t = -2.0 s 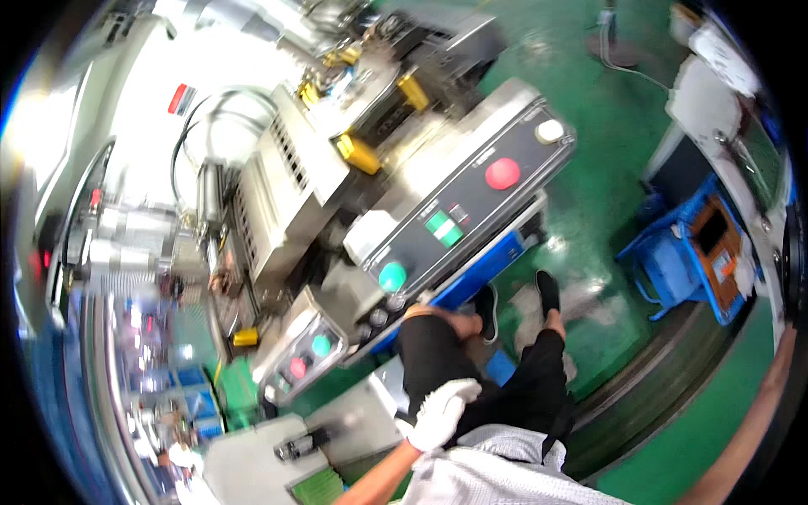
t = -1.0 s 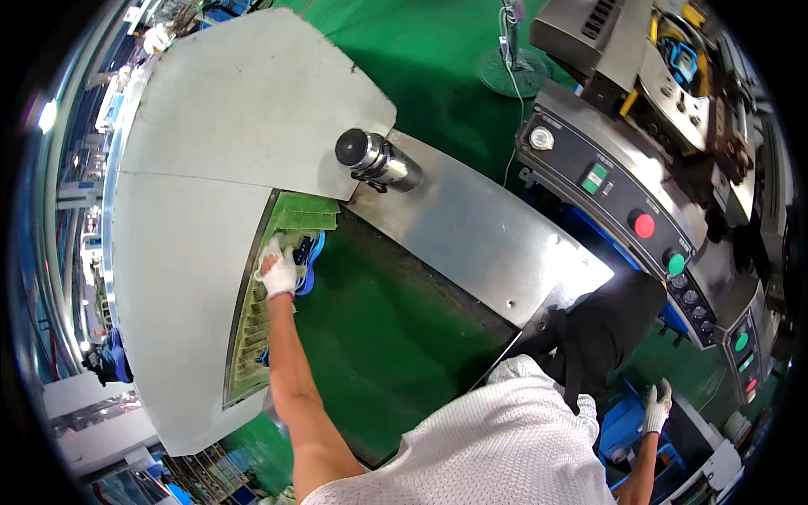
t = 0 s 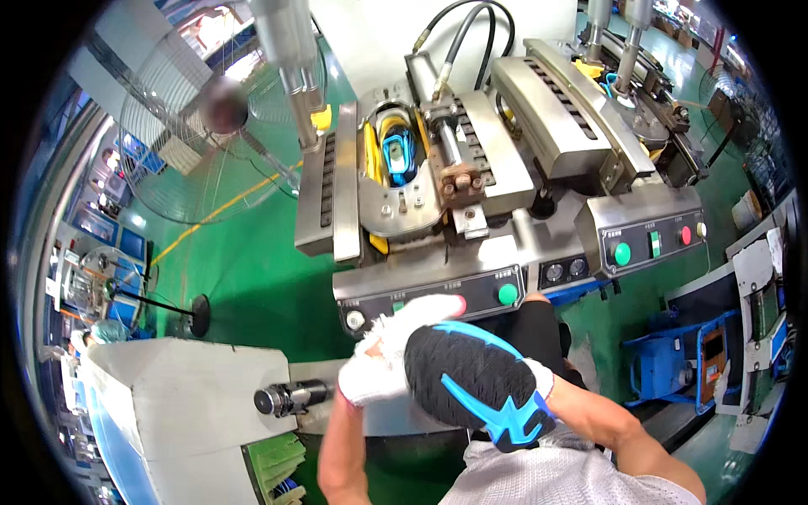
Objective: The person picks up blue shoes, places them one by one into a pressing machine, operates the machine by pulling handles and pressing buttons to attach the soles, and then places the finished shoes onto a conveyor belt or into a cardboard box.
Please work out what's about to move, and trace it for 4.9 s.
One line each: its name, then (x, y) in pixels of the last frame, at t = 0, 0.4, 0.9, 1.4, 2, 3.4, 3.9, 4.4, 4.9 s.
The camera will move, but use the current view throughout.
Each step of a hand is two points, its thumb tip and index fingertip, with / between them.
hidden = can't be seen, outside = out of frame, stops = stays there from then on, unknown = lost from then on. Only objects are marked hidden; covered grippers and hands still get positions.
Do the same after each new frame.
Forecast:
blue and black sneaker: (477, 383) (605, 304) (576, 317) (372, 172) (394, 157) hidden hidden hidden hidden
blue and black sneaker: (398, 151) (400, 166) (351, 155) (368, 399) (368, 396) (725, 377) (782, 313) hidden hidden
left hand: (432, 357)/(435, 312) (409, 151)/(378, 136) (344, 161)/(311, 141) (375, 415)/(355, 405) (385, 420)/(365, 406) (679, 401)/(722, 363) (586, 411)/(593, 381) (443, 409)/(433, 400) (374, 495)/(357, 493)
right hand: (510, 376)/(473, 365) (608, 350)/(576, 319) (584, 371)/(582, 349) (419, 157)/(419, 159) (403, 150)/(417, 138) (698, 394)/(712, 388) (770, 303)/(773, 311) (696, 346)/(701, 340) (615, 335)/(621, 315)

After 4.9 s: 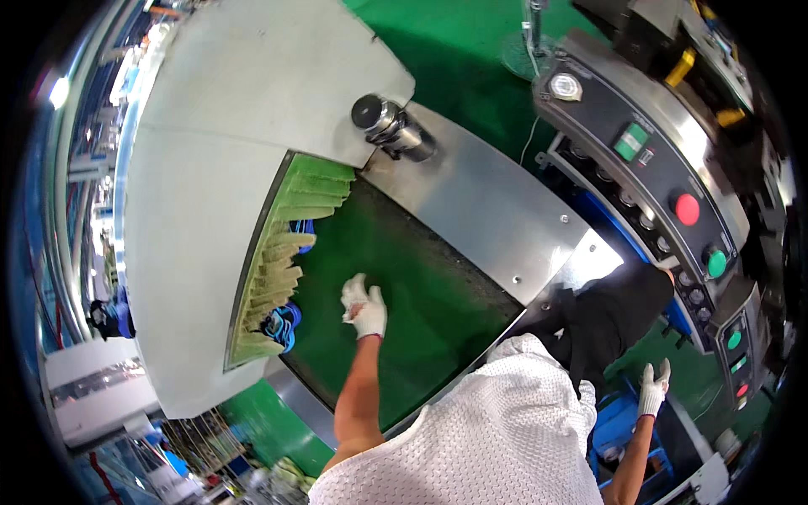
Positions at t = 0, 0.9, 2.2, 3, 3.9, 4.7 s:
blue and black sneaker: (282, 324) (303, 318) (682, 421) (687, 406) hidden hidden
blue and black sneaker: hidden hidden hidden hidden (637, 314) (679, 376)
left hand: (372, 290)/(357, 277) (291, 324)/(290, 324) unknown
right hand: (652, 367)/(666, 360) (683, 398)/(696, 390) (646, 418)/(640, 413) (650, 413)/(648, 418) (786, 245)/(786, 257) (621, 414)/(667, 402)

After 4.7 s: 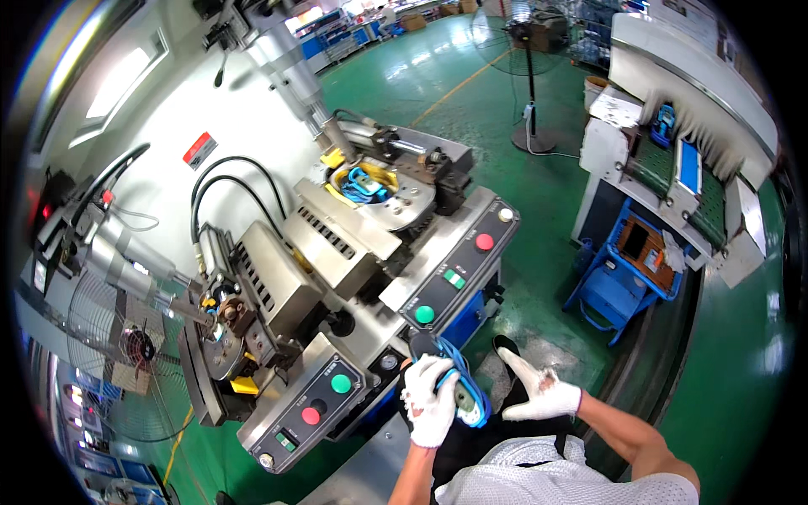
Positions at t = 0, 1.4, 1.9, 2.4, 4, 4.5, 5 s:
blue and black sneaker: (210, 306) (210, 306) (210, 306) (210, 306) (210, 306) (241, 330) (264, 477)
blue and black sneaker: outside outside outside outside (403, 401) (450, 392) (359, 383)
left hand: (456, 377)/(451, 364) (418, 446)/(411, 438) outside outside (245, 341)/(225, 328) (238, 320)/(216, 323) (300, 498)/(271, 495)
right hand: (503, 417)/(504, 350) (673, 257)/(682, 246) (554, 330)/(555, 311) (488, 340)/(483, 327) (432, 400)/(406, 387) (483, 402)/(469, 376) (386, 399)/(378, 380)

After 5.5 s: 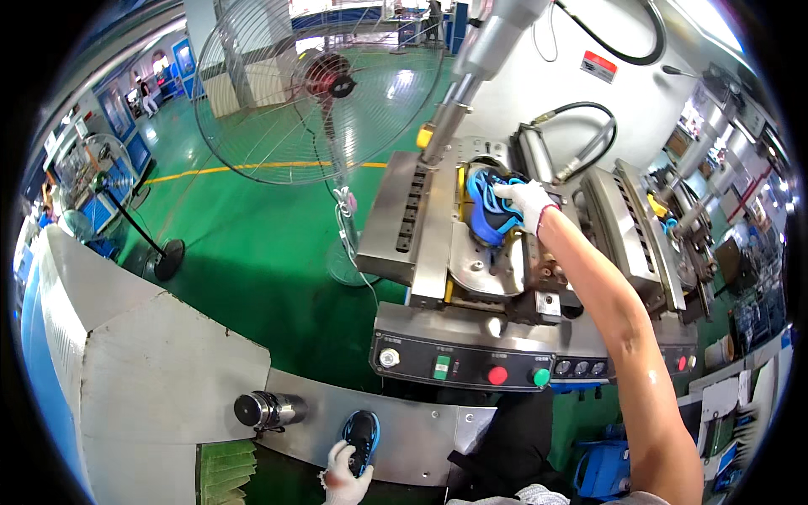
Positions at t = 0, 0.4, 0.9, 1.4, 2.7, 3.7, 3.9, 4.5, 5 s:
blue and black sneaker: (360, 442) (358, 443) (370, 460) (544, 449) hidden hidden hidden hidden hidden
blue and black sneaker: (492, 205) (481, 215) (535, 202) stops
blue and black sneaker: outside outside outside outside outside outside outside outside (541, 447)
left hand: (367, 469)/(349, 451) (365, 472)/(347, 453) (374, 467)/(366, 453) (553, 439)/(554, 436) (519, 464)/(519, 453) outside outside outside (529, 456)/(535, 448)
right hand: (486, 192)/(492, 191) (460, 201)/(478, 195) (511, 397)/(520, 364) (537, 500)/(562, 446) (696, 442)/(702, 441) (609, 414)/(613, 397) (618, 421)/(625, 407) (568, 439)/(572, 413) (515, 471)/(522, 450)

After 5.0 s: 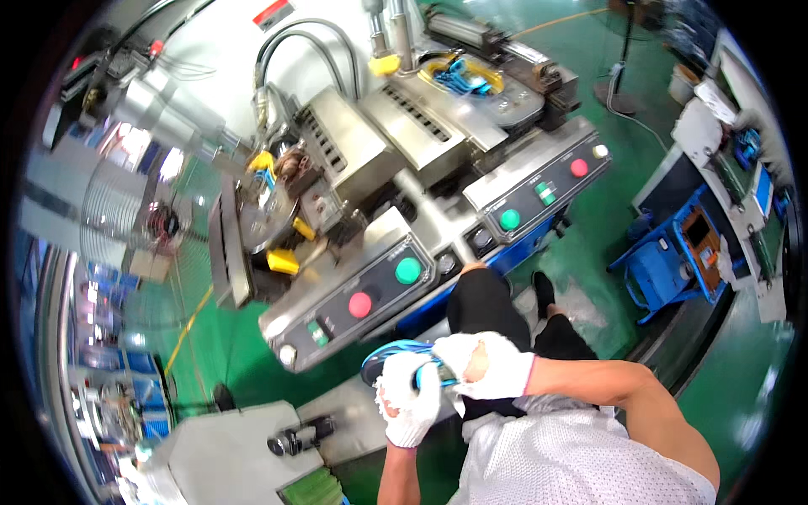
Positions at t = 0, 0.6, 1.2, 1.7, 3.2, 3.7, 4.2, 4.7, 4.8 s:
blue and black sneaker: (462, 80) (462, 80) (472, 55) (495, 325) (534, 301) (695, 298) (775, 239) hidden hidden
blue and black sneaker: (407, 364) (597, 278) (606, 253) (478, 60) (453, 48) stops
left hand: (432, 368)/(429, 360) (458, 77)/(434, 63) (434, 44)/(431, 35) (494, 330)/(499, 317) (544, 301)/(549, 285) (673, 334)/(694, 299) (524, 340)/(524, 331) (428, 382)/(425, 379) (411, 412)/(409, 410)
right hand: (447, 382)/(442, 360) (591, 355)/(602, 326) (609, 303)/(615, 306) (492, 63)/(514, 64) (564, 365)/(586, 295) (698, 323)/(710, 309) (767, 228)/(774, 244) (716, 267)/(724, 260) (680, 275)/(689, 263)

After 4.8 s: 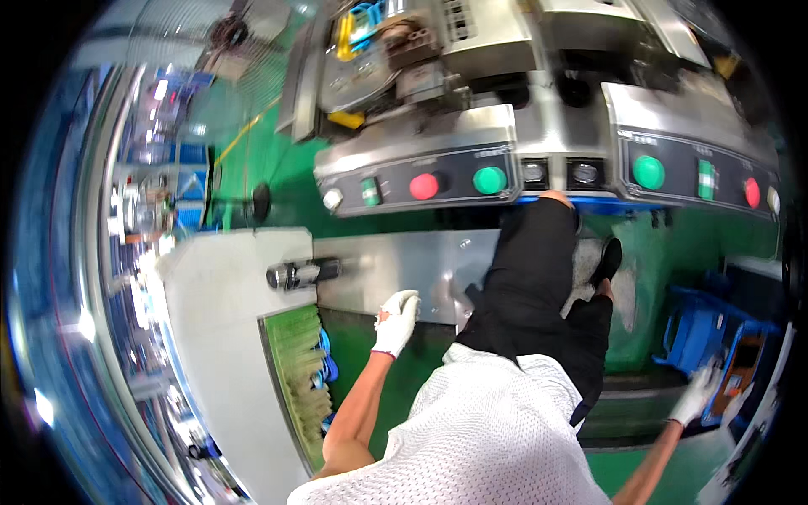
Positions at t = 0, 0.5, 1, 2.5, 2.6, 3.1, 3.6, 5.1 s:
blue and black sneaker: (364, 25) (364, 25) (364, 25) (335, 43) (319, 90) (374, 282) (373, 277) (431, 288)
blue and black sneaker: (326, 360) (316, 348) (338, 348) (568, 242) (558, 235) (339, 59) (416, 13) (379, 20)
left hand: (417, 297)/(417, 293) (320, 345)/(309, 342) (358, 353)/(341, 350) (320, 39)/(293, 31) (299, 106)/(271, 91) (383, 299)/(366, 289) (390, 305)/(379, 293) (413, 273)/(411, 268)
right hand: (709, 376)/(721, 375) (666, 287)/(678, 261) (638, 282)/(650, 247) (596, 300)/(589, 261) (577, 307)/(583, 265) (367, 48)/(374, 44) (394, 9)/(407, 7) (475, 344)/(491, 268)

